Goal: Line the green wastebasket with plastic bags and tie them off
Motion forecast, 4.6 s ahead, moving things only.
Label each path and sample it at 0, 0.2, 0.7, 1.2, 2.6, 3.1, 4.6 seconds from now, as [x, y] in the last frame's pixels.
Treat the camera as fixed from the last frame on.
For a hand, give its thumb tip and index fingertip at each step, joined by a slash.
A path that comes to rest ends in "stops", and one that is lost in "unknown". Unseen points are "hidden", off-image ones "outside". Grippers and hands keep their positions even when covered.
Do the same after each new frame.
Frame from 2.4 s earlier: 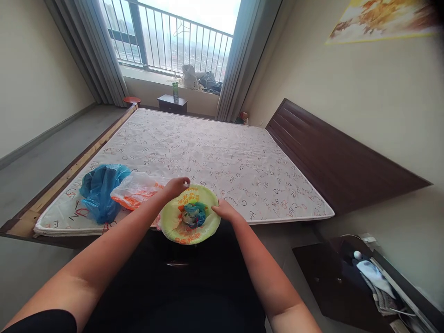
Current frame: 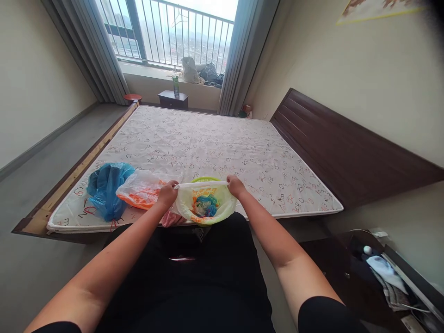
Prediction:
left hand: [178, 188]/[179, 185] [180, 188]/[180, 188] [171, 198]/[172, 194] [169, 194]/[173, 192] [185, 216]/[183, 211] [177, 215]/[175, 215] [195, 188]/[198, 189]
right hand: [230, 184]/[227, 182] [230, 185]/[231, 186] [241, 198]/[246, 200] [247, 199]/[242, 201] [225, 222]/[228, 215] [225, 219]/[224, 226] [198, 193]/[191, 184]

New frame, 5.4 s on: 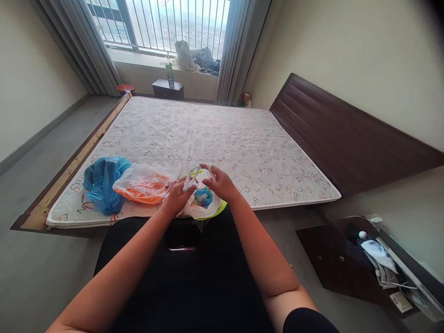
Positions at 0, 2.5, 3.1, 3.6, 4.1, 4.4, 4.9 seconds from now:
translucent white liner bag with trash: [201, 195] [206, 203] [207, 198] [203, 199] [204, 205] [207, 205] [206, 203]
right hand: [200, 181]/[199, 167] [187, 195]/[197, 200] [212, 182]/[213, 185] [203, 197]/[200, 198] [211, 190]/[205, 190] [206, 189]/[205, 192] [200, 189]/[198, 191]

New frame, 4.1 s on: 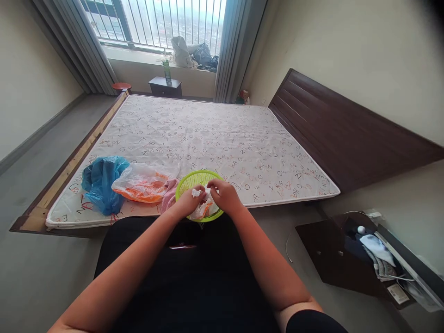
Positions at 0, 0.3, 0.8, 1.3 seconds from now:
left hand: [206, 193]/[205, 194] [207, 201]/[210, 200] [208, 199]/[213, 196] [199, 213]/[209, 205]
right hand: [211, 188]/[205, 188] [205, 187]/[205, 190] [200, 187]/[198, 189] [216, 176]/[217, 183]

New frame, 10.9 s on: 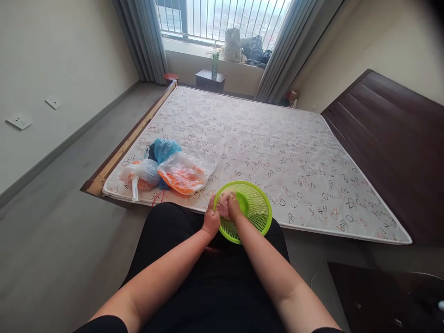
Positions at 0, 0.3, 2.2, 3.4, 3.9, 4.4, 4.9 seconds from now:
green plastic wastebasket: [243, 212] [246, 212] [258, 203] [243, 193] stops
pink cloth: [225, 205] [231, 215] [204, 187] [202, 191] stops
left hand: [218, 204]/[217, 195] [221, 202]/[221, 193] [212, 195]/[201, 182] unknown
right hand: [222, 199]/[218, 200] [229, 223]/[227, 222] [226, 200]/[220, 188] [252, 211]/[255, 202] stops

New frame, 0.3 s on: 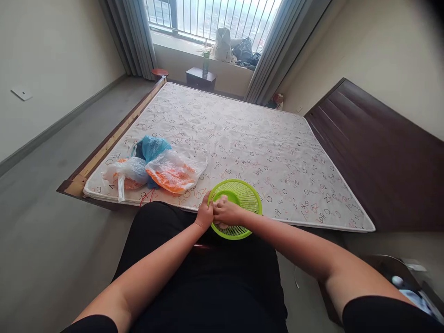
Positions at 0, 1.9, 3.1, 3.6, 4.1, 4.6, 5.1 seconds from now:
green plastic wastebasket: [235, 209] [246, 200] [232, 191] stops
pink cloth: [221, 213] [195, 185] [193, 190] stops
left hand: [211, 200]/[212, 191] [202, 193]/[191, 180] unknown
right hand: [219, 220]/[217, 220] [215, 197]/[210, 185] [241, 208]/[244, 200] stops

